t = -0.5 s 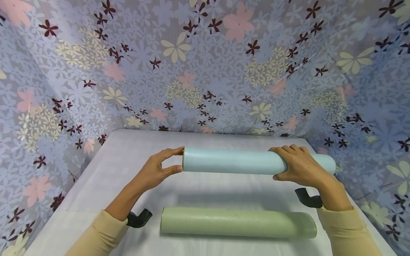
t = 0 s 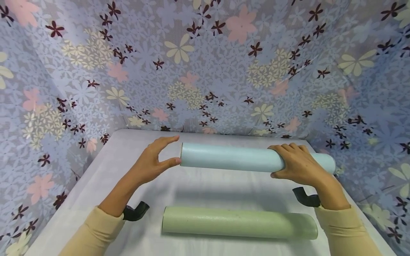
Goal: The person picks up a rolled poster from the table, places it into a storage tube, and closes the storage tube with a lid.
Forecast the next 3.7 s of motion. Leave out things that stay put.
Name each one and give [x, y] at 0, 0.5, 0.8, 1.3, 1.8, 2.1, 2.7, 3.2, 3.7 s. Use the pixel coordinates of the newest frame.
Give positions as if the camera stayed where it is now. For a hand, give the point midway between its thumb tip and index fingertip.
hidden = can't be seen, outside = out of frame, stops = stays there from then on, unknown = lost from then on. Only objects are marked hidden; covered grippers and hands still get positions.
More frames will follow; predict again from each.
light blue storage tube: [257, 160] [252, 159] [251, 159] [247, 162] [242, 172] [240, 177] [238, 186] [237, 187] hidden
left hand: [186, 149] [201, 154] [204, 156] [200, 160] [199, 170] [198, 175] [198, 182] [198, 184] unknown
right hand: [274, 161] [268, 160] [266, 160] [261, 163] [255, 174] [252, 178] [252, 188] [252, 190] unknown

